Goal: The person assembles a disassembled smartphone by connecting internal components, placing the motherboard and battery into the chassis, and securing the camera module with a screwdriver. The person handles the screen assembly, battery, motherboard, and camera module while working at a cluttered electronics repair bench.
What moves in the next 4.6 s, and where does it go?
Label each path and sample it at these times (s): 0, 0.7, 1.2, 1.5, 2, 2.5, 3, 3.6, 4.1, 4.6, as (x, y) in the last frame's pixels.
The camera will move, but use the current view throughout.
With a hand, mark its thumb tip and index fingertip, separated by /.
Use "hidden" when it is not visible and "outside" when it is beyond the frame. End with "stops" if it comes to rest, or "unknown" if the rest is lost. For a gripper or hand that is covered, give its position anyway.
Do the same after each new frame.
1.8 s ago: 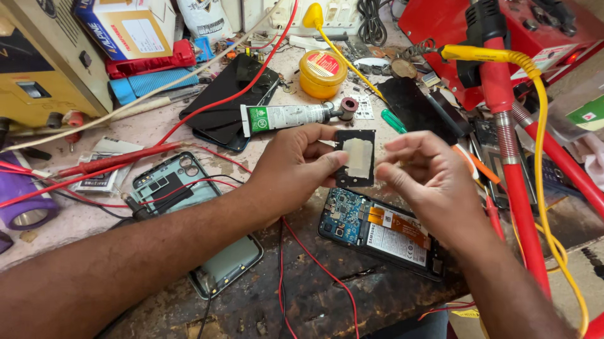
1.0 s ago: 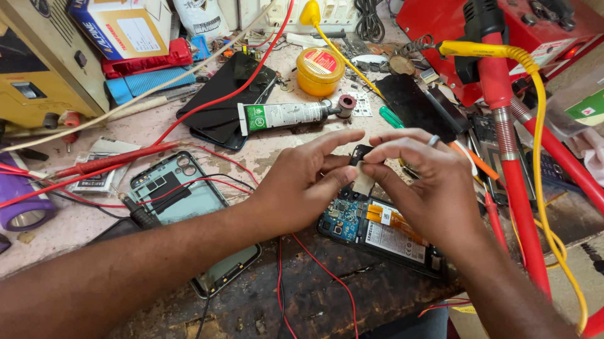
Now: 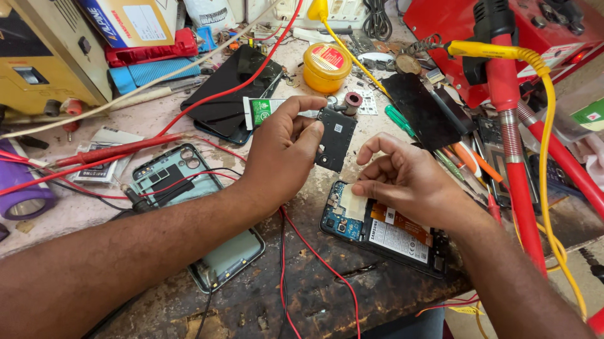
black plastic motherboard cover: (335, 139) (336, 141) (336, 142) (337, 143) (337, 144) (339, 147) (339, 150) (357, 192) (351, 212) (351, 212)
left hand: (320, 128)/(325, 107) (322, 130)/(327, 108) (322, 132)/(327, 111) (322, 132)/(327, 111) (323, 132)/(328, 112) (325, 133)/(330, 112) (326, 137)/(333, 116) (357, 186)/(361, 155) (337, 187)/(358, 148) (328, 248)/(360, 143)
right hand: (359, 188)/(361, 169) (355, 194)/(367, 178) (359, 189)/(370, 175) (353, 194)/(365, 183) (355, 194)/(368, 183) (355, 203)/(365, 186) (356, 211)/(349, 193) (374, 201)/(373, 177) (370, 202)/(362, 185) (352, 217)/(358, 184)

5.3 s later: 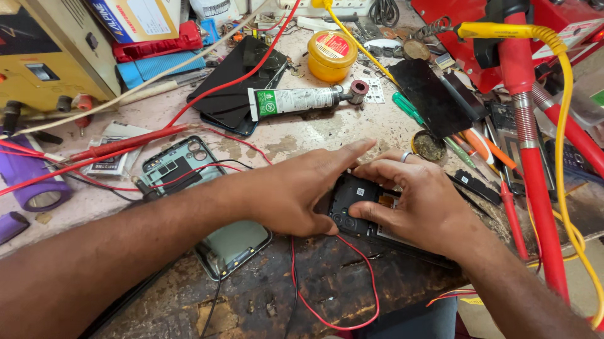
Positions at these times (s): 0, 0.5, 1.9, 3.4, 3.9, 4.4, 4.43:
black plastic motherboard cover: (355, 202) (353, 205) (361, 177) stops
light green precision screwdriver: (461, 153) (461, 153) hidden (435, 108) (461, 70) (390, 73) (379, 80)
black phone screen panel: (430, 98) (430, 98) (430, 98) (435, 73) (444, 72) stops
left hand: (329, 231)/(368, 137) (326, 242)/(364, 151) (375, 313)/(354, 216) (361, 245)/(354, 203) (343, 226)/(353, 196) (343, 223)/(349, 199) (342, 222)/(348, 200)
right hand: (351, 213)/(358, 171) (354, 216)/(357, 181) (434, 167)/(435, 146) (426, 133)/(471, 56) (459, 64)/(437, 121) (354, 89)/(378, 120) (350, 94)/(374, 123)

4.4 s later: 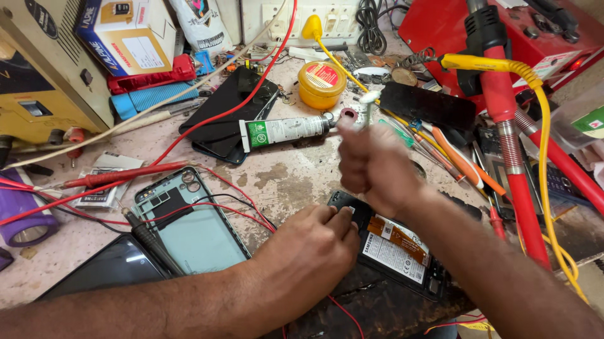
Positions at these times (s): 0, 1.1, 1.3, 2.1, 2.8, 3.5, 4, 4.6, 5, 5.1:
black plastic motherboard cover: (350, 207) (366, 172) (374, 166) (363, 164) (359, 172) (354, 194) (365, 167) stops
opened smartphone with battery: (388, 245) (394, 209) (393, 205) (387, 198) (381, 203) (382, 223) (383, 210) (376, 213) stops
light green precision screwdriver: (368, 113) (399, 143) (409, 129) (395, 143) (399, 156) (377, 170) (398, 155) (401, 162) stops
left hand: (336, 253)/(341, 230) (363, 196)/(346, 158) (362, 181)/(369, 175) (366, 192)/(363, 172) (366, 201)/(356, 174) (360, 219)/(359, 175) (356, 198)/(362, 164) (351, 188)/(360, 174) (340, 160)/(357, 175) (342, 162)/(352, 176)
right hand: (340, 125)/(365, 154) (389, 161)/(376, 146) (406, 150)/(388, 138) (388, 163)/(377, 166) (391, 170)/(388, 180) (375, 182)/(366, 193) (391, 167)/(376, 176) (392, 173)/(374, 173) stops

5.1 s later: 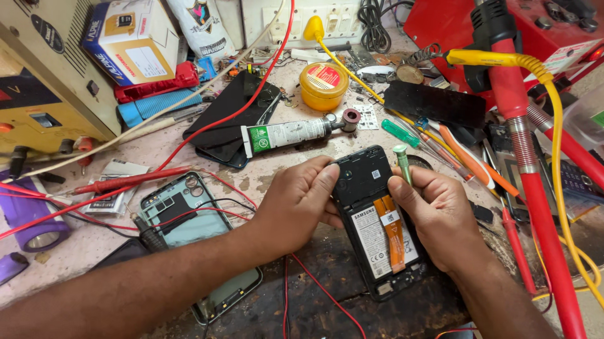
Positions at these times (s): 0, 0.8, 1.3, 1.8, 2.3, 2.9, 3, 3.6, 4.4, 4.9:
black plastic motherboard cover: (361, 177) (345, 227) (331, 221) stops
opened smartphone with battery: (377, 222) (385, 255) (377, 235) (369, 234) stops
light green precision screwdriver: (404, 167) (376, 199) (416, 132) (432, 145) (410, 149) (411, 146) (416, 142) (398, 150) (390, 156) (382, 165)
left hand: (338, 169)/(351, 183) (347, 283)/(357, 180) (349, 267)/(346, 179) (343, 262)/(341, 208) (344, 263)/(338, 208) (327, 206)/(335, 200) (329, 205)/(337, 198) (334, 211)/(338, 198) (334, 212)/(339, 197) (338, 225)/(339, 198)
right hand: (393, 180)/(378, 178) (376, 212)/(374, 215) (415, 147)/(410, 143) (422, 154)/(472, 110) (395, 163)/(441, 125) (396, 156)/(445, 120) (400, 152)/(451, 117) (387, 163)/(430, 112) (372, 175)/(415, 124) (377, 169)/(407, 133)

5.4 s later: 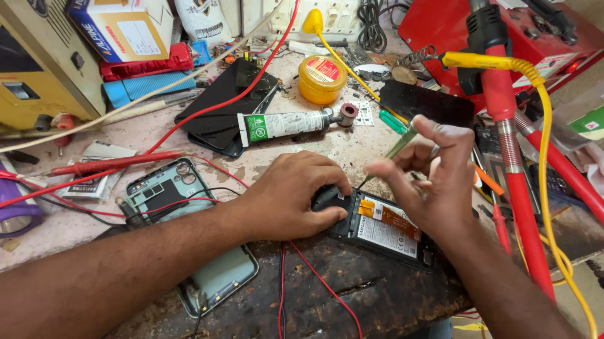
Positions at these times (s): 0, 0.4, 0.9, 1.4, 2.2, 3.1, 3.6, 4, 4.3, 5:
light green precision screwdriver: (393, 152) (391, 150) (389, 152) (383, 154) (370, 142) (372, 154) (368, 155) (403, 131) (400, 130) (381, 149)
left hand: (340, 218)/(343, 193) (341, 219)/(341, 194) (345, 257)/(343, 196) (338, 249)/(348, 198) (339, 252)/(349, 200) (330, 209)/(348, 179) (333, 209)/(347, 181) (337, 211)/(331, 150) (335, 225)/(331, 154) (321, 200)/(336, 164)
right hand: (376, 166)/(416, 125) (376, 167)/(414, 124) (377, 168)/(412, 130) (369, 179)/(404, 135) (361, 151)/(399, 118) (369, 164)/(387, 114) (365, 168)/(383, 115) (392, 137)/(437, 96) (386, 139)/(434, 103) (371, 162)/(414, 120)

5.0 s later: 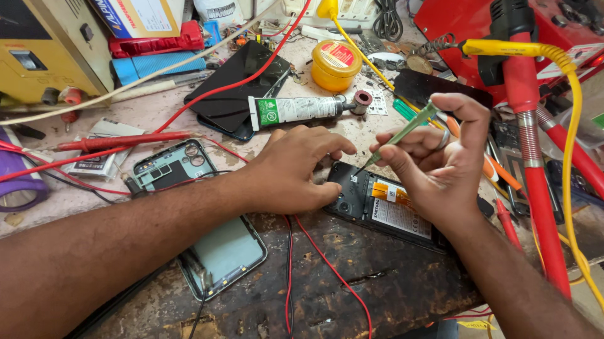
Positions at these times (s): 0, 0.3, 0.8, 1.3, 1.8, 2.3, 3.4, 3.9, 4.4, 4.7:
light green precision screwdriver: (397, 138) (396, 140) (407, 131) (419, 130) (441, 151) (440, 151) (410, 158) (396, 171) (405, 183) (405, 192)
left hand: (333, 189)/(349, 153) (335, 191)/(353, 161) (353, 193)/(348, 177) (356, 192)/(344, 178) (359, 198)/(357, 186) (361, 199)/(356, 187) (346, 232)/(356, 176) (346, 209)/(350, 190) (346, 208)/(350, 192) (346, 212)/(349, 194)
right hand: (386, 151)/(435, 109) (385, 152)/(433, 111) (396, 143)/(451, 100) (406, 140)/(466, 99) (420, 160)/(507, 127) (418, 162)/(504, 127) (400, 173)/(450, 116) (387, 193)/(421, 137) (395, 198)/(436, 147) (393, 210)/(430, 163)

